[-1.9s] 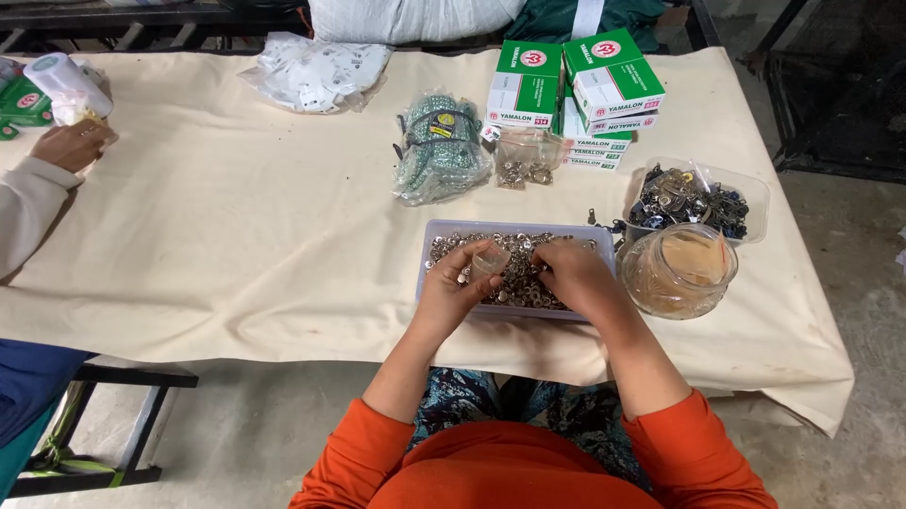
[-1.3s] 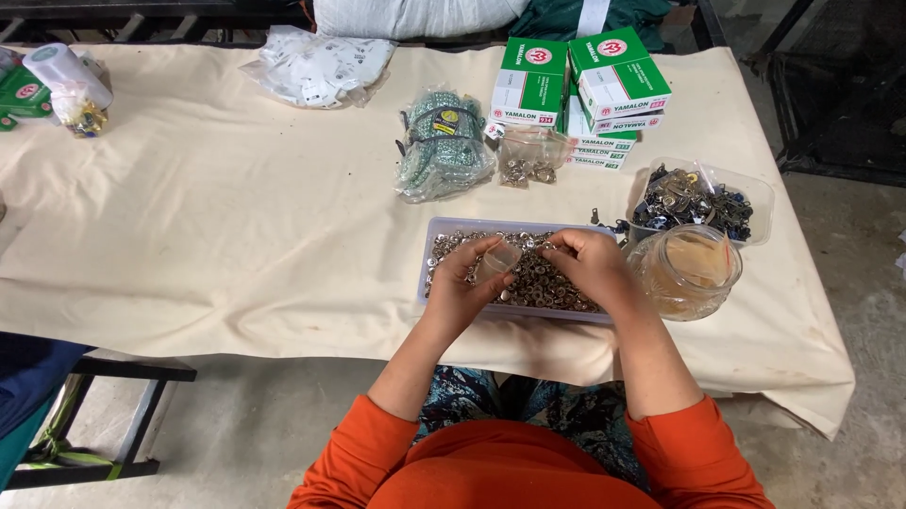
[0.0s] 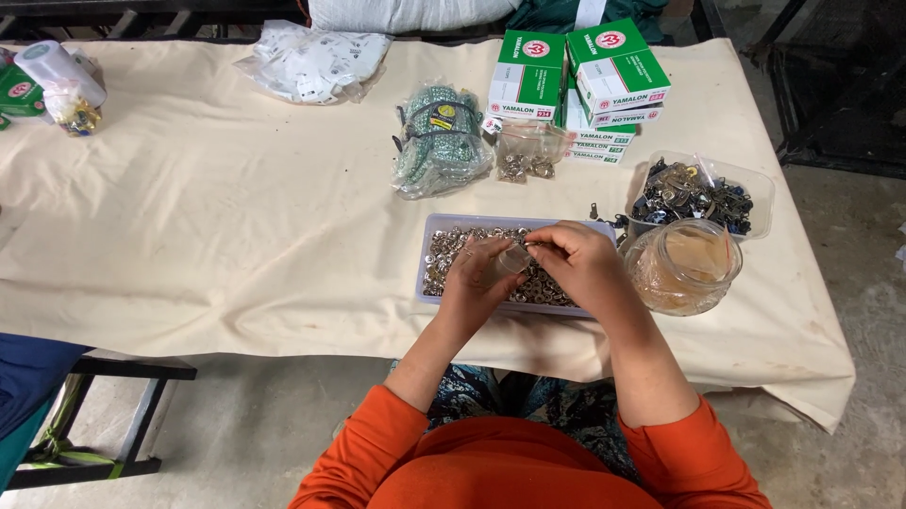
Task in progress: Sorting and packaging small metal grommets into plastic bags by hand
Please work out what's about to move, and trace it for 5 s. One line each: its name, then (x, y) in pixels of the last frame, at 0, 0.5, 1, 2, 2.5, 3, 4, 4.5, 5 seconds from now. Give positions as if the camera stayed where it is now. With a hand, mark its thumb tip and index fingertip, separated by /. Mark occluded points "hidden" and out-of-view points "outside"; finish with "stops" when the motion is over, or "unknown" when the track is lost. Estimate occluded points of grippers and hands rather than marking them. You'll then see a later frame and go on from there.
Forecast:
right hand: (533, 249)/(524, 237) (526, 253)/(516, 240) (540, 238)/(528, 230) (549, 233)/(541, 227) (538, 237)/(528, 228) (532, 239)/(524, 230) (541, 243)/(532, 236) (552, 256)/(548, 254) (559, 238)/(552, 229)

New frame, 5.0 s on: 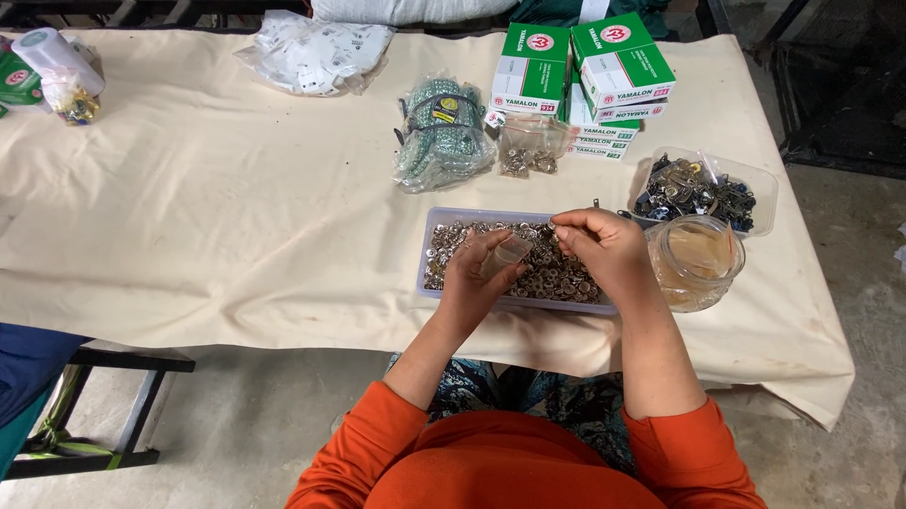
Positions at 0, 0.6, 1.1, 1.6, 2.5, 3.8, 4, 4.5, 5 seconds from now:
right hand: (562, 233)/(555, 224) (538, 243)/(528, 232) (536, 237)/(526, 229) (541, 237)/(528, 230) (548, 236)/(541, 230) (530, 234)/(521, 228) (532, 231)/(518, 227) (523, 260)/(520, 249) (546, 237)/(538, 229)

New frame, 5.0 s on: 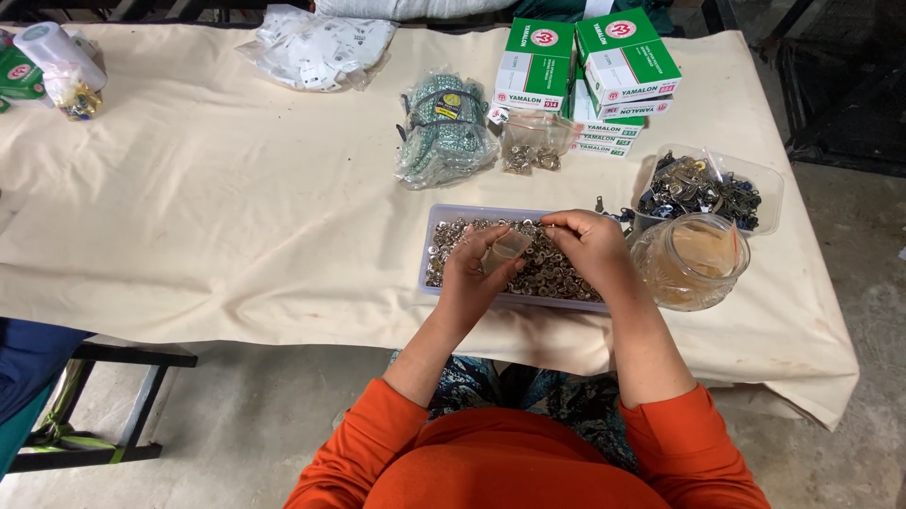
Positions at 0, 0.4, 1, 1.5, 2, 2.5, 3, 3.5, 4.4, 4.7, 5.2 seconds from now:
small clear plastic zip bag: (505, 250) (507, 253) (509, 254) (503, 255) (483, 238) (503, 251) (510, 254) stops
left hand: (524, 262)/(509, 228) (525, 265)/(510, 232) (533, 264)/(513, 238) (531, 265)/(511, 234) (499, 249)/(482, 216) (520, 263)/(505, 231) (528, 263)/(513, 230) (532, 265)/(516, 230) (534, 265)/(518, 233) (532, 265)/(517, 230) (527, 263)/(513, 229)
right hand: (549, 234)/(541, 226) (554, 223)/(547, 212) (530, 223)/(521, 215) (517, 238)/(512, 229) (502, 288)/(495, 270) (540, 245)/(538, 238) (558, 235)/(557, 230) (540, 236)/(535, 228) (530, 237)/(525, 232) (538, 233)/(531, 230) (543, 243)/(539, 237)

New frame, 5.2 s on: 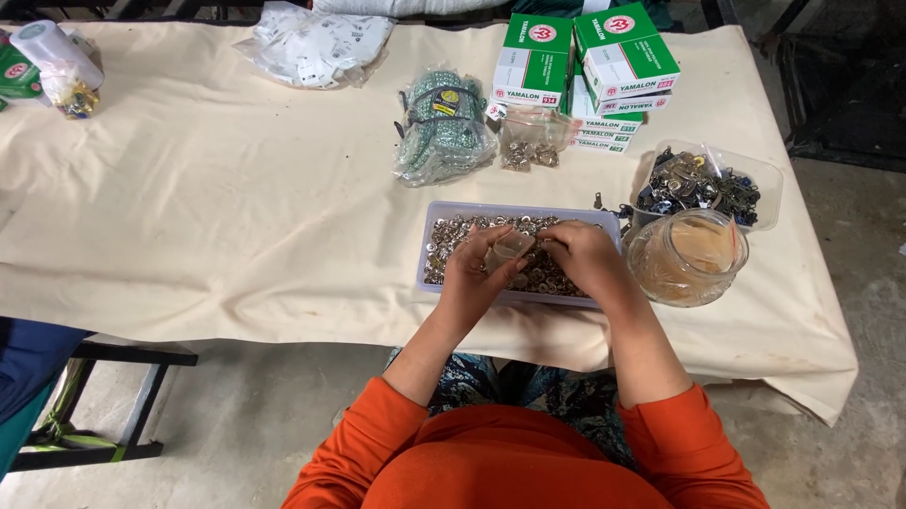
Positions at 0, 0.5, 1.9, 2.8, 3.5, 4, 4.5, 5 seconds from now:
right hand: (542, 240)/(537, 234) (555, 227)/(546, 220) (524, 235)/(515, 227) (540, 274)/(541, 248) (543, 239)/(533, 224) (542, 235)/(526, 224) (534, 240)/(520, 231) (550, 271)/(542, 252)

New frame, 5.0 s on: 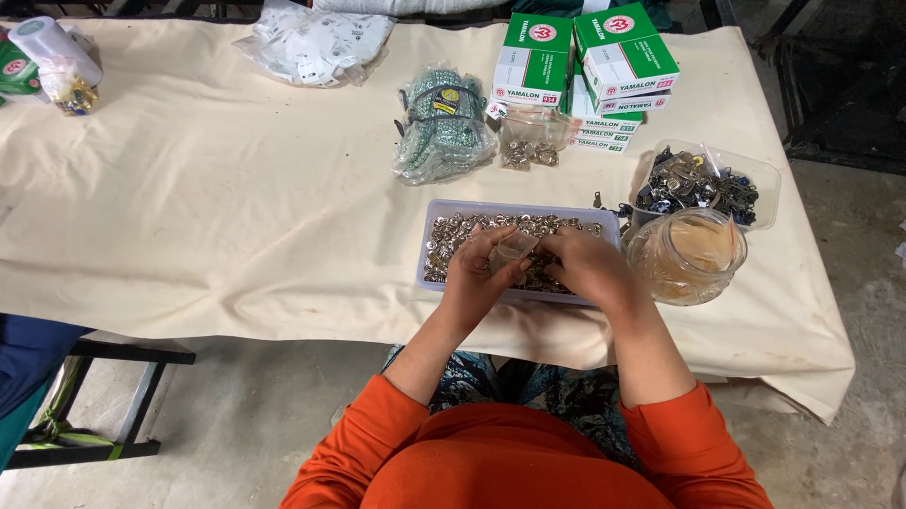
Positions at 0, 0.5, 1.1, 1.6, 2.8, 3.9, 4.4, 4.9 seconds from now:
right hand: (549, 270)/(542, 250) (552, 234)/(547, 226) (537, 232)/(532, 226) (537, 229)/(529, 227) (540, 236)/(535, 232) (534, 232)/(525, 230) (532, 241)/(519, 237) (538, 232)/(527, 225)

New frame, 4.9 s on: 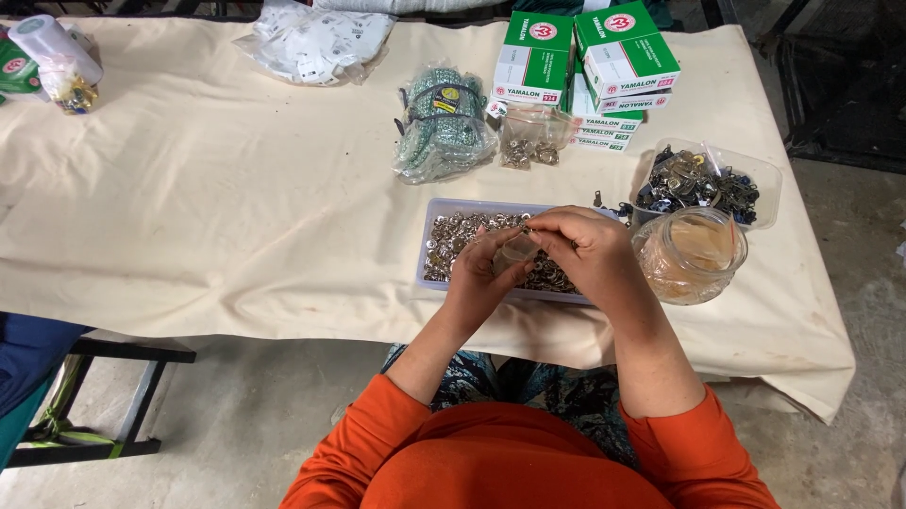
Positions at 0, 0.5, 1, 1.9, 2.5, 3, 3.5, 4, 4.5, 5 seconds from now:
small clear plastic zip bag: (514, 253) (513, 249) (513, 249) (514, 252) (519, 248) (522, 245) (560, 139) (554, 146) stops
left hand: (535, 263)/(520, 231) (529, 259)/(514, 227) (531, 260)/(515, 225) (535, 264)/(519, 230) (538, 278)/(519, 214) (540, 268)/(539, 259) (550, 312)/(541, 268) stops
right hand: (537, 231)/(526, 223) (546, 250)/(530, 228) (543, 240)/(535, 233) (533, 235)/(522, 229) (530, 239)/(529, 240) (533, 243)/(534, 243) (583, 134)/(578, 132) (569, 144)/(585, 124) (692, 197)/(691, 188) (696, 233)/(690, 231)

